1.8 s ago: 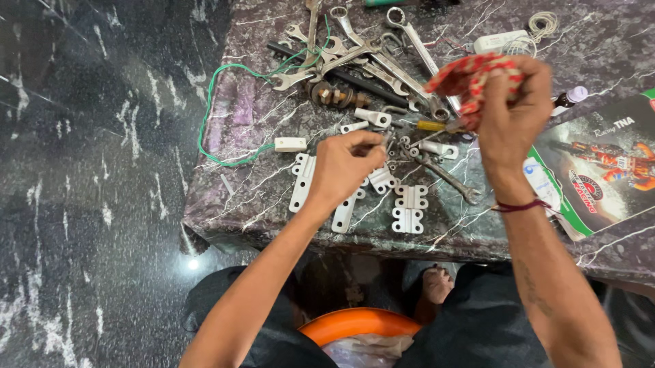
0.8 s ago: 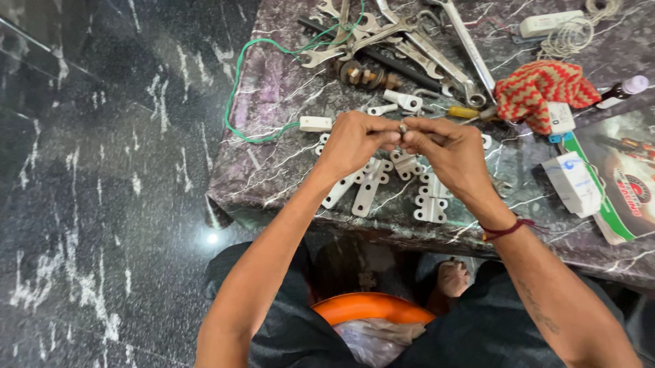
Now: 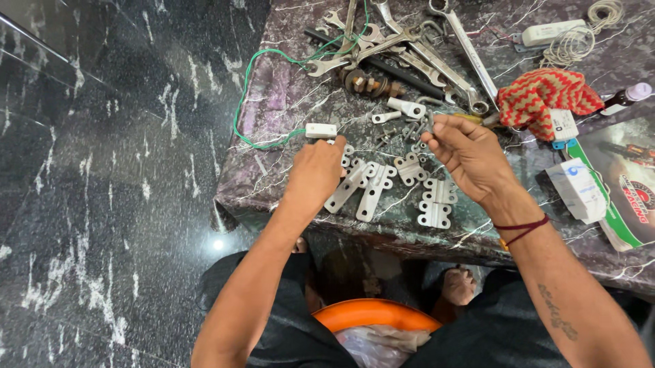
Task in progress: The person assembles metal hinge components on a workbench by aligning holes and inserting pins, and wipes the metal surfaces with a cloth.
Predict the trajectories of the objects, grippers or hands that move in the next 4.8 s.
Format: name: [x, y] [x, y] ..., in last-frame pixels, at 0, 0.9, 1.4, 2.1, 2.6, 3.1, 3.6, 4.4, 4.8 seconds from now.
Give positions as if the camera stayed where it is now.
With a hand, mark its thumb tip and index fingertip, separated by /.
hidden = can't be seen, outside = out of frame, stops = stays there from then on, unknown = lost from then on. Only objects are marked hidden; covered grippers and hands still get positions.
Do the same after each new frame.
long metal hinge plate: [338, 164] [372, 139] [404, 152] [407, 156] [403, 153] [327, 112] [350, 133] stops
long metal hinge plate: [374, 191] [374, 191] [374, 191] [374, 191] [374, 191] [374, 191] [374, 191] [388, 180] [389, 180]
small steel bolt: [430, 124] [428, 126] [422, 128] [416, 131] [399, 133] [308, 87] [339, 107] stops
left hand: [342, 164]/[338, 148] [370, 120]/[384, 106] [403, 150]/[410, 128] [406, 151]/[409, 124] [399, 145]/[402, 126] [315, 91]/[319, 83] [339, 111]/[341, 108] stops
right hand: [442, 126]/[436, 121] [438, 132]/[431, 125] [435, 132]/[432, 122] [427, 136]/[422, 129] [429, 134]/[420, 122] [439, 143]/[439, 135] [391, 192]/[391, 154] [412, 169]/[408, 155] [410, 161]/[410, 142]

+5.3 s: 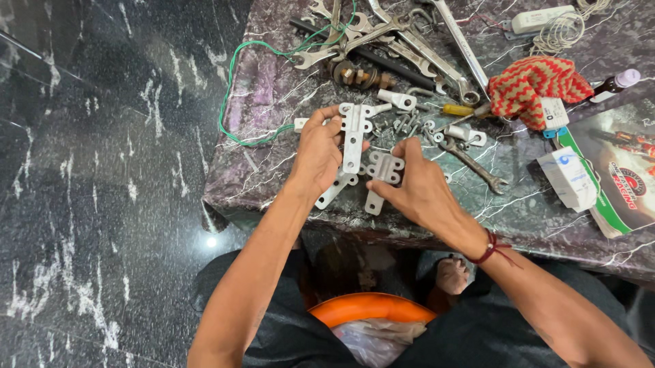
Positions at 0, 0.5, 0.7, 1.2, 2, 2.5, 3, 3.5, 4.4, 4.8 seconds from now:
long metal hinge plate: [353, 137] [357, 135] [358, 136] [377, 139] [383, 139] [383, 137] [385, 133] [392, 138] [397, 148] [392, 145]
long metal hinge plate: [381, 182] [391, 178] [385, 185] [394, 159] [399, 152] [402, 148] [405, 143] [399, 149] [402, 150] [398, 145]
small steel bolt: [344, 108] [349, 106] [352, 107] [372, 114] [379, 121] [381, 119] hidden hidden hidden hidden
left hand: [338, 117]/[347, 110] [344, 117]/[348, 108] [346, 119]/[349, 108] [366, 127]/[367, 113] [378, 137]/[377, 125] [381, 136]/[378, 124] [385, 140]/[380, 123] [390, 141]/[389, 125] [387, 146]/[392, 123] [402, 158]/[395, 118]
right hand: [372, 185]/[398, 155] [377, 174]/[381, 144] [367, 190]/[380, 154] [374, 175]/[409, 129] [387, 157]/[414, 111] [389, 158]/[416, 108] [396, 153]/[423, 102] [392, 156]/[412, 105] [396, 151]/[418, 109] [408, 139]/[412, 113]

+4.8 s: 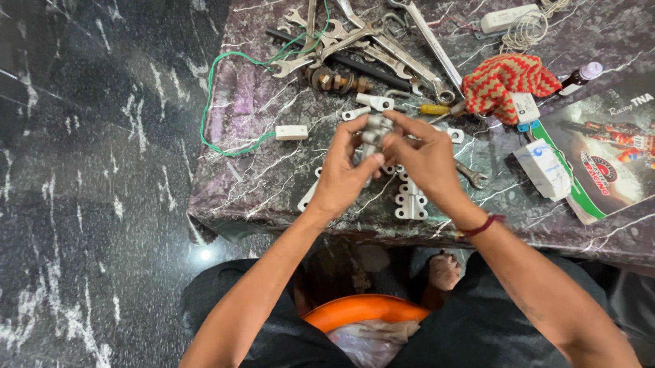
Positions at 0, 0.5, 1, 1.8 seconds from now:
long metal hinge plate: [370, 146] [309, 126] [326, 137] [333, 140]
long metal hinge plate: [374, 146] [310, 126] [327, 137] [334, 140]
small steel bolt: hidden [355, 135] [355, 135] [376, 128]
left hand: [381, 159]/[371, 120] [308, 121]/[299, 101] [329, 133]/[319, 112] [335, 135]/[328, 115]
right hand: [385, 140]/[387, 114] [409, 132]/[401, 123] [377, 147]/[351, 130] [384, 123]/[371, 122]

